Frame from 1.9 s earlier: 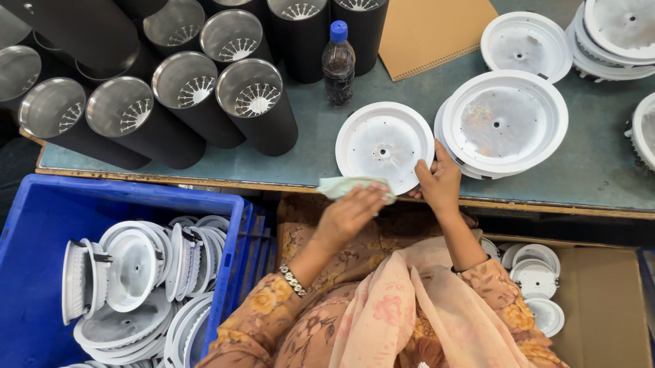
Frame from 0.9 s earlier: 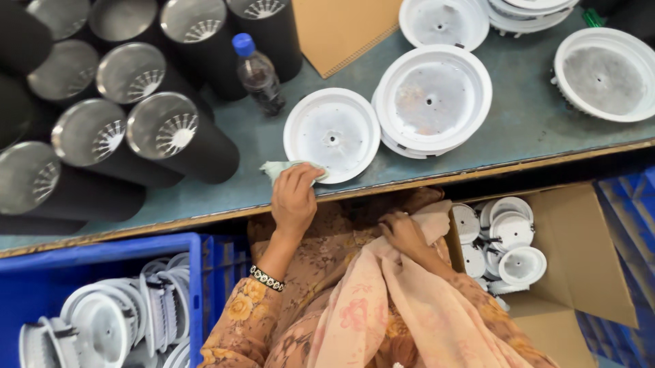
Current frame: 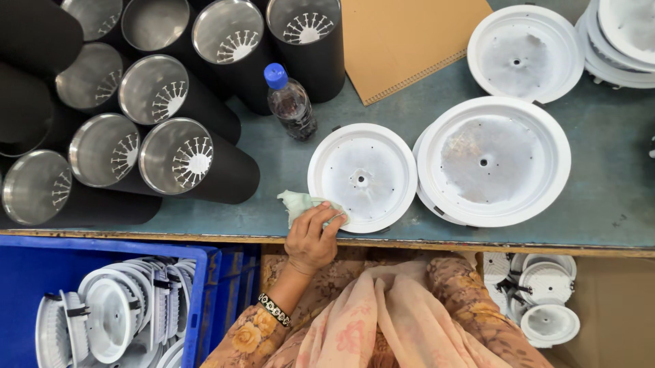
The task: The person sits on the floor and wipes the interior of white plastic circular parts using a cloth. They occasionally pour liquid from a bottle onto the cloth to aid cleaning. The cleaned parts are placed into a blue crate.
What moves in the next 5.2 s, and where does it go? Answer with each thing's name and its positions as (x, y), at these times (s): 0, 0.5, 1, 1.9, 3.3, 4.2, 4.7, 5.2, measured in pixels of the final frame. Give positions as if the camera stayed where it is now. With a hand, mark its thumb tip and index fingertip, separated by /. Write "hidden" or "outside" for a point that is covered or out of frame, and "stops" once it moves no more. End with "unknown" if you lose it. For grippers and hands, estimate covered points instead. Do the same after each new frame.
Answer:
left hand: (331, 221)/(341, 214) (332, 220)/(345, 213) (326, 220)/(341, 210) (330, 224)/(346, 213) (331, 229)/(343, 218) (338, 240)/(341, 225) (340, 232)/(344, 218) (326, 222)/(322, 208)
right hand: (397, 210)/(399, 194) (386, 251)/(379, 235) (385, 259)/(383, 247) (446, 269)/(448, 266) (376, 288)/(373, 270) (410, 215)/(416, 201) (407, 238)/(409, 228) (406, 258)/(402, 249)

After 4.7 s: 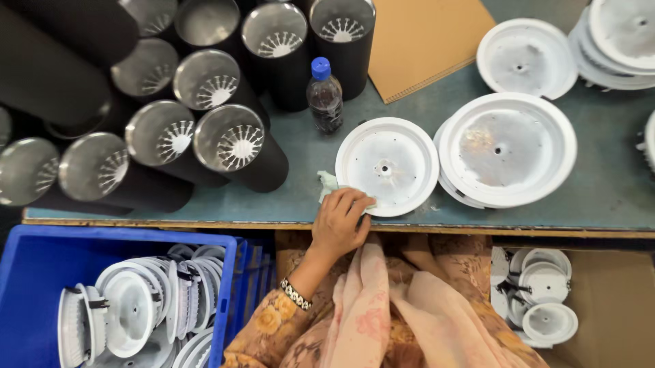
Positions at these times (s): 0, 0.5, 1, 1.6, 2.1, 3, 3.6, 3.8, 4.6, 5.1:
pale green cloth: (334, 187) (343, 191) (308, 195) (321, 188) (319, 186) (324, 191) (323, 190) (325, 189) (319, 186) (317, 190)
plastic bottle with blue cap: (324, 98) (324, 98) (324, 98) (326, 95) (345, 130) (341, 103) (331, 95) (323, 91) stops
left hand: (365, 216)/(371, 201) (355, 203)/(353, 189) (293, 189)/(291, 181) (321, 192)/(312, 169) (319, 195)/(307, 163) (321, 200)/(309, 168) (320, 196)/(314, 169) (319, 196)/(316, 169) (313, 190)/(311, 168) (308, 190)/(311, 173)
right hand: (414, 235)/(416, 226) (417, 251)/(413, 243) (402, 234)/(400, 219) (317, 119)/(331, 75) (356, 140)/(332, 119) (336, 129)/(344, 79) (338, 115)/(341, 71) (368, 114)/(373, 83) (442, 207)/(444, 196) (459, 173)/(461, 167)

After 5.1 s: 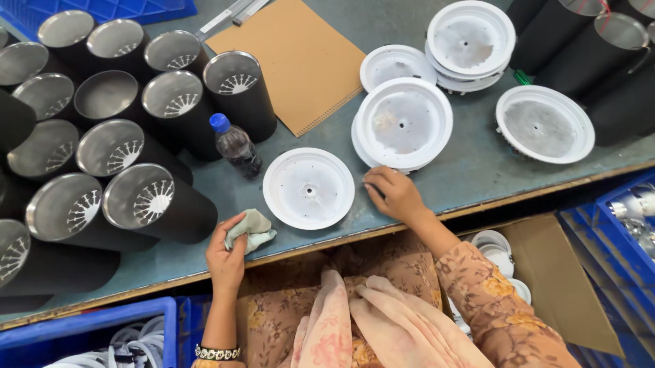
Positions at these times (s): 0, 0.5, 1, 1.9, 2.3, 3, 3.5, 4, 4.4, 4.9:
white round plastic part: (309, 189) (311, 188) (312, 188) (318, 195) (319, 192) (317, 191) (317, 192) stops
pale green cloth: (252, 230) (254, 230) (294, 220) (334, 233) (302, 235) (272, 213) (272, 222) (302, 238) (302, 236) (285, 164)
left hand: (243, 232)/(243, 216) (247, 232)/(248, 216) (293, 236)/(299, 216) (342, 248)/(355, 222) (301, 264)/(313, 231) (269, 241)/(280, 210) (275, 257)/(288, 224) (296, 265)/(311, 233) (289, 267)/(307, 234) (283, 195)/(290, 162)
right hand: (368, 186)/(367, 180) (350, 181)/(352, 166) (345, 186)/(345, 167) (352, 184)/(349, 167) stops

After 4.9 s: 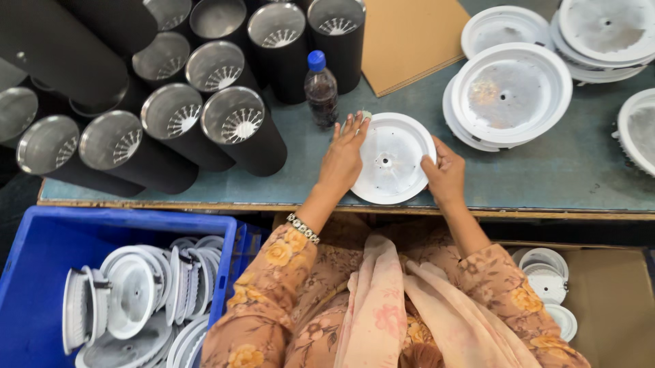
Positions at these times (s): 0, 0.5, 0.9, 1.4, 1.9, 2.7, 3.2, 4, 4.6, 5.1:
pale green cloth: (360, 119) (364, 116) (353, 136) (438, 145) (384, 182) (388, 178) (308, 189) (360, 198) (357, 193) (352, 189)
left hand: (350, 149)/(366, 118) (352, 149)/(367, 114) (344, 169)/(357, 137) (419, 169)/(444, 143) (384, 209)/(414, 189) (399, 200)/(425, 174) (321, 203)/(334, 176) (343, 208)/(363, 186) (342, 207)/(366, 184) (351, 183)/(351, 180)
right hand: (423, 158)/(423, 135) (427, 160)/(426, 139) (427, 160)/(426, 137) (469, 144)/(432, 148) (450, 140)/(430, 139) (436, 145)/(429, 140) (425, 149)/(425, 140) (426, 149)/(429, 139) stops

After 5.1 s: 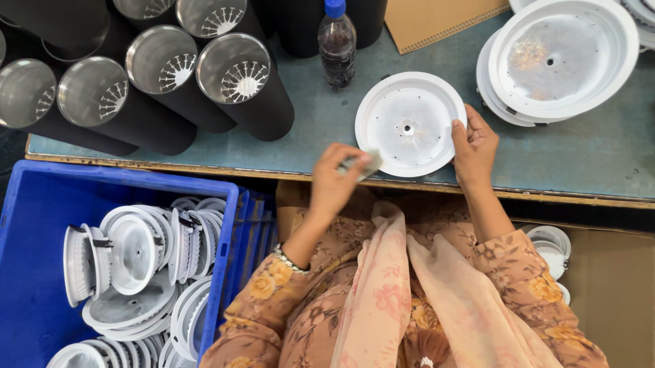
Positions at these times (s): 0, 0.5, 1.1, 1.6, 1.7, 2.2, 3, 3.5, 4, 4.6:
white round plastic part: (410, 125) (411, 123) (411, 124) (413, 121) (412, 120) (412, 122) (412, 119) (423, 127) (448, 143) (413, 152)
pale green cloth: (364, 165) (349, 173) (360, 162) (372, 162) (371, 160) (377, 166) (358, 165) (357, 163) (349, 175) (336, 141)
left hand: (364, 158)/(364, 154) (345, 143)/(342, 138) (369, 166)/(368, 159) (372, 158)/(371, 154) (375, 161)/(374, 158) (378, 159)/(374, 159) (365, 148)/(362, 148) (339, 138)/(342, 135) (338, 152)/(339, 145) (345, 138)/(338, 128)
right hand: (454, 122)/(454, 105) (454, 121)/(455, 103) (454, 121)/(457, 103) (457, 120)/(458, 101) (455, 122)/(456, 102) (453, 121)/(453, 103) (452, 123)/(451, 105) (474, 139)/(482, 115) (504, 170)/(511, 137) (429, 212)/(461, 191)

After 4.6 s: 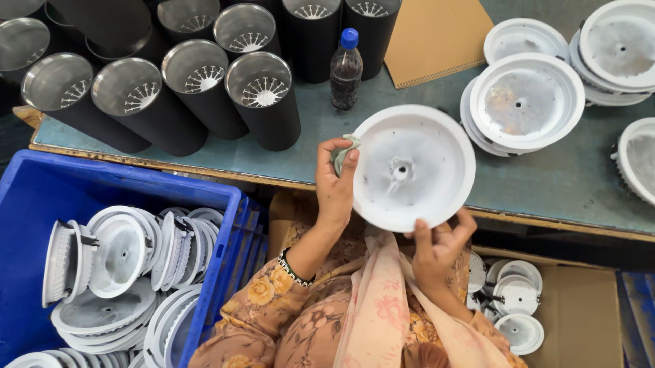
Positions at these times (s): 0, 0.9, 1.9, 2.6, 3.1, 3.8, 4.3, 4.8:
white round plastic part: (410, 169) (394, 232) (369, 247) (366, 254) (365, 258) (362, 260) (366, 260) (367, 259)
pale green cloth: (346, 153) (330, 200) (399, 227) (400, 241) (397, 239) (361, 220) (335, 206) (339, 205)
left hand: (354, 151)/(348, 143) (348, 195)/(346, 187) (418, 223)/(414, 217) (417, 230)/(410, 226) (413, 233)/(406, 230) (420, 239)/(415, 233) (347, 197)/(348, 197) (356, 204)/(352, 201)
right hand: (422, 223)/(449, 207) (430, 245)/(422, 229) (399, 278)/(398, 252) (393, 286)/(397, 247) (393, 289)/(397, 247) (390, 291)/(390, 256) (403, 285)/(393, 264) (403, 282)/(391, 262)

